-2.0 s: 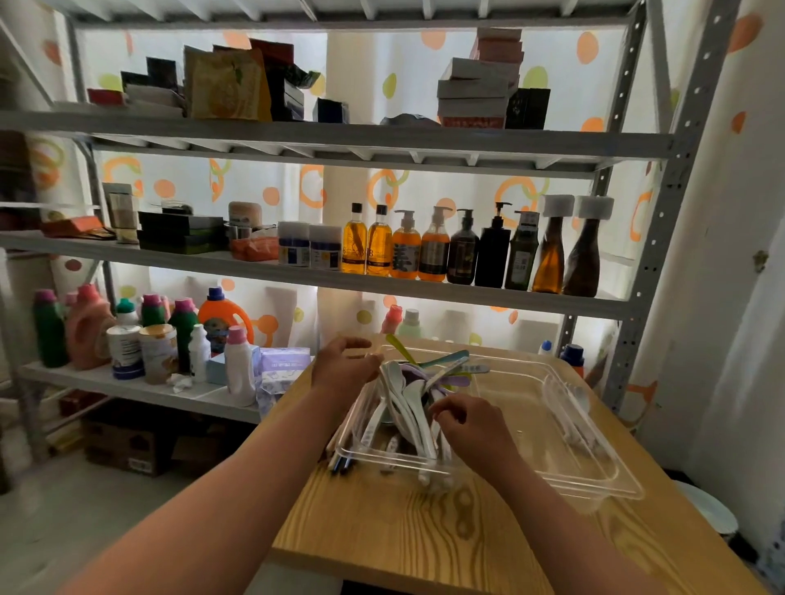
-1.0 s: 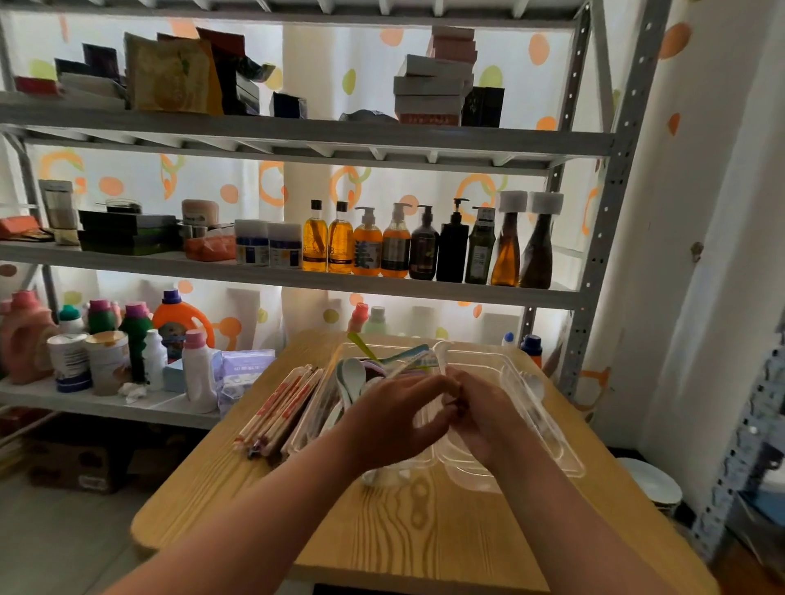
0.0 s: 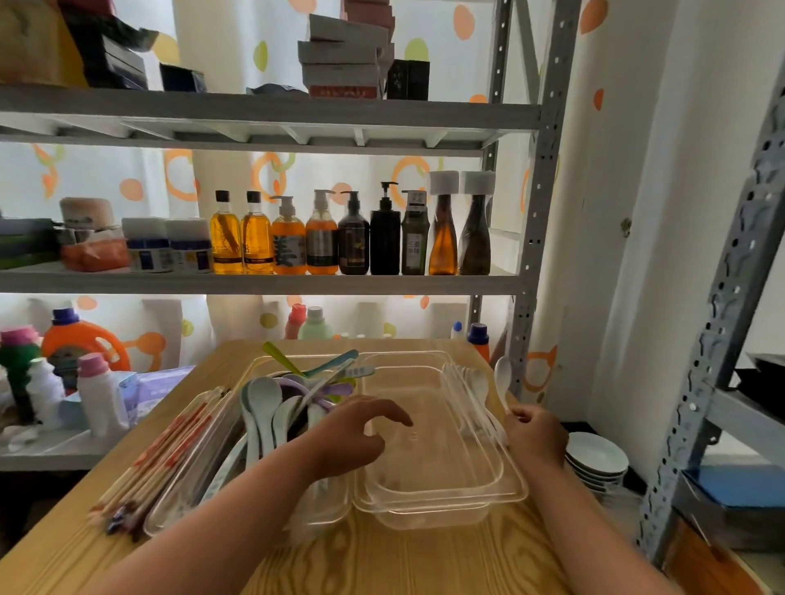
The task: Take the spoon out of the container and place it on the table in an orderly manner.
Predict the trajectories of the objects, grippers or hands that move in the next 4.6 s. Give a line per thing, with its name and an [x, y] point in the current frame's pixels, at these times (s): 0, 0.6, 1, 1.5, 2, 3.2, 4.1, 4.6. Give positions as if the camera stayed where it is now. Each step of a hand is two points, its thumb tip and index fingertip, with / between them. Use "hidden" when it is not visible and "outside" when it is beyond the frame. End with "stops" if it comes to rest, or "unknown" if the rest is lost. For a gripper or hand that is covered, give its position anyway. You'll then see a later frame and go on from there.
small white spoon: [504, 388] [482, 401] [482, 400] [481, 400] [480, 397] [476, 402] stops
left hand: [375, 440]/[414, 421] [376, 439]/[411, 426] [377, 440]/[411, 430] [379, 439]/[411, 433] [381, 439]/[411, 433] [385, 437]/[407, 436] [243, 391]/[254, 395] [257, 436]/[264, 405]
right hand: [513, 410]/[512, 406] [483, 410]/[484, 419] [484, 412]/[488, 405] [488, 415]/[486, 407] [475, 416]/[478, 404] [493, 409]/[486, 399] [321, 396]/[308, 389] [312, 416]/[297, 414]

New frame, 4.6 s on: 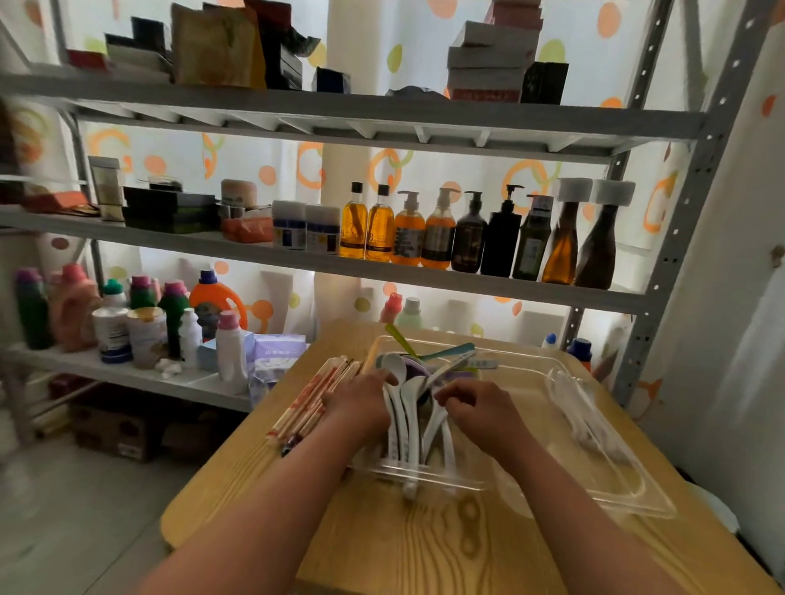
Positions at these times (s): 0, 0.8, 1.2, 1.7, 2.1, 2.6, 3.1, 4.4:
left hand: [394, 404]/[399, 378] [393, 424]/[405, 386] [394, 426]/[407, 380] [380, 415]/[380, 402] [392, 401]/[387, 386] [388, 391]/[386, 389] [410, 409]/[408, 406] [408, 442]/[404, 419]
right hand: [446, 396]/[432, 392] [440, 398]/[428, 391] [409, 419]/[406, 395] [417, 420]/[396, 403] [429, 440]/[392, 400] [422, 412]/[412, 392] [422, 416]/[405, 372] [433, 405]/[433, 419]

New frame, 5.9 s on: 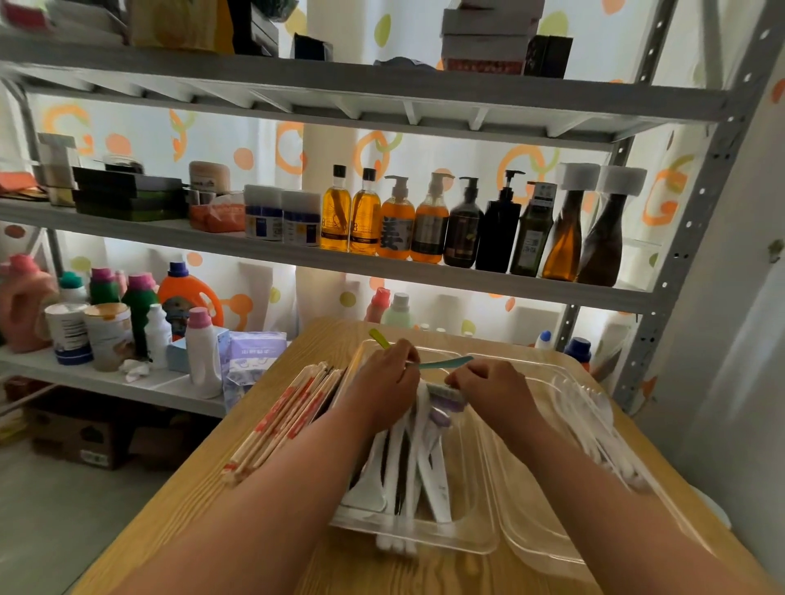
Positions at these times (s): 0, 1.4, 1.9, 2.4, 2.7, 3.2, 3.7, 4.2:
purple plastic spoon: [439, 417] [439, 417] [439, 403] [440, 387] [440, 376] [526, 401] [616, 427] [650, 417]
left hand: [412, 362]/[419, 363] [437, 403]/[425, 393] [464, 403]/[467, 385] [446, 370]/[446, 344] [437, 342]/[441, 320] [536, 439]/[577, 418] [581, 474]/[614, 457] [507, 443]/[540, 444]
right hand: [458, 369]/[449, 387] [449, 399]/[450, 403] [488, 394]/[480, 399] [508, 395]/[498, 401] [515, 411]/[504, 422] [564, 397]/[539, 415] [608, 430]/[599, 425] [651, 435]/[642, 443]

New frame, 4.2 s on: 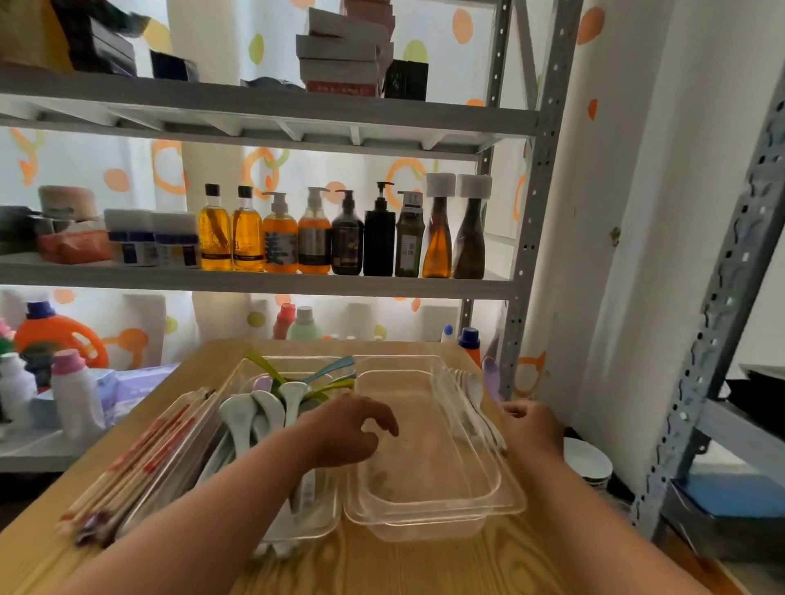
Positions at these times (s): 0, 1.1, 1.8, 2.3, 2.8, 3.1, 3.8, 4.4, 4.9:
purple plastic spoon: [494, 386] [475, 401] stops
light blue plastic spoon: hidden hidden hidden hidden [340, 378] [349, 360] [299, 363] hidden hidden
left hand: [372, 433]/[402, 428] [368, 434]/[395, 435] [377, 418]/[397, 419] [295, 351]/[301, 357] [325, 368]/[325, 365] [359, 372]/[351, 377] [295, 316]/[298, 310] [343, 362]/[371, 351] [398, 469]/[413, 477]
right hand: [497, 402]/[493, 410] [472, 416]/[474, 408] [485, 404]/[479, 399] [426, 380]/[413, 374] [372, 386]/[360, 378] [390, 380]/[374, 376] [368, 390]/[354, 386] [370, 385]/[353, 391] [365, 421]/[357, 422]

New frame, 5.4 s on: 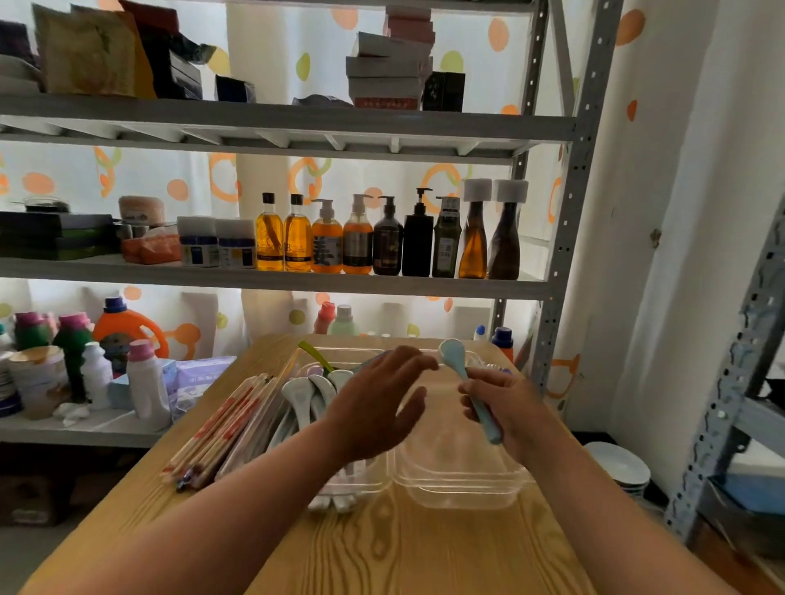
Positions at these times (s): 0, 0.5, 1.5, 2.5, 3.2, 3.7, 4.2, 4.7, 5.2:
light blue plastic spoon: [470, 388] [535, 378] [520, 398] [517, 393] [518, 384] [521, 393] [524, 401] stops
left hand: [427, 393]/[437, 363] [416, 406]/[410, 383] [414, 404]/[406, 375] [415, 402]/[407, 378] [418, 401]/[412, 380] [356, 372]/[365, 365] [356, 414]/[350, 405] [366, 409]/[362, 398] [356, 403]/[353, 399]
right hand: [465, 382]/[458, 373] [537, 396]/[538, 391] [521, 410]/[521, 399] [524, 413]/[518, 393] [525, 402]/[514, 389] [464, 371]/[449, 362] [387, 393]/[373, 388] [394, 396]/[376, 394] [401, 396]/[385, 393]

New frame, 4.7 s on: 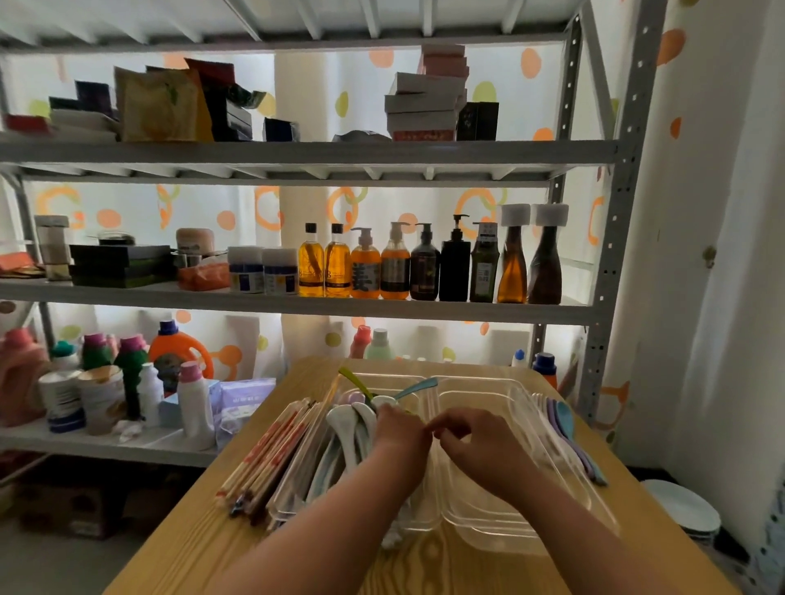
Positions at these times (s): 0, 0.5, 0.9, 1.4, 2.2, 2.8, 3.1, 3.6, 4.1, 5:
purple plastic spoon: hidden hidden hidden [400, 405] [466, 375] [511, 380] [568, 384] [588, 425] [579, 432] [569, 433]
left hand: [408, 439]/[403, 427] [397, 433]/[394, 428] [400, 420]/[401, 414] [399, 389]/[397, 366] [468, 368]/[468, 356] [504, 441]/[502, 438] [469, 423]/[472, 416] [462, 438]/[484, 433] [468, 441]/[482, 440] [465, 443]/[480, 447]
right hand: [439, 428]/[421, 425] [446, 428]/[430, 424] [446, 433]/[431, 430] [443, 429]/[429, 428] [484, 370]/[456, 382] [522, 386]/[510, 384] [569, 402]/[575, 408] [590, 433]/[596, 439] [585, 447]/[582, 441] [580, 445]/[570, 429]

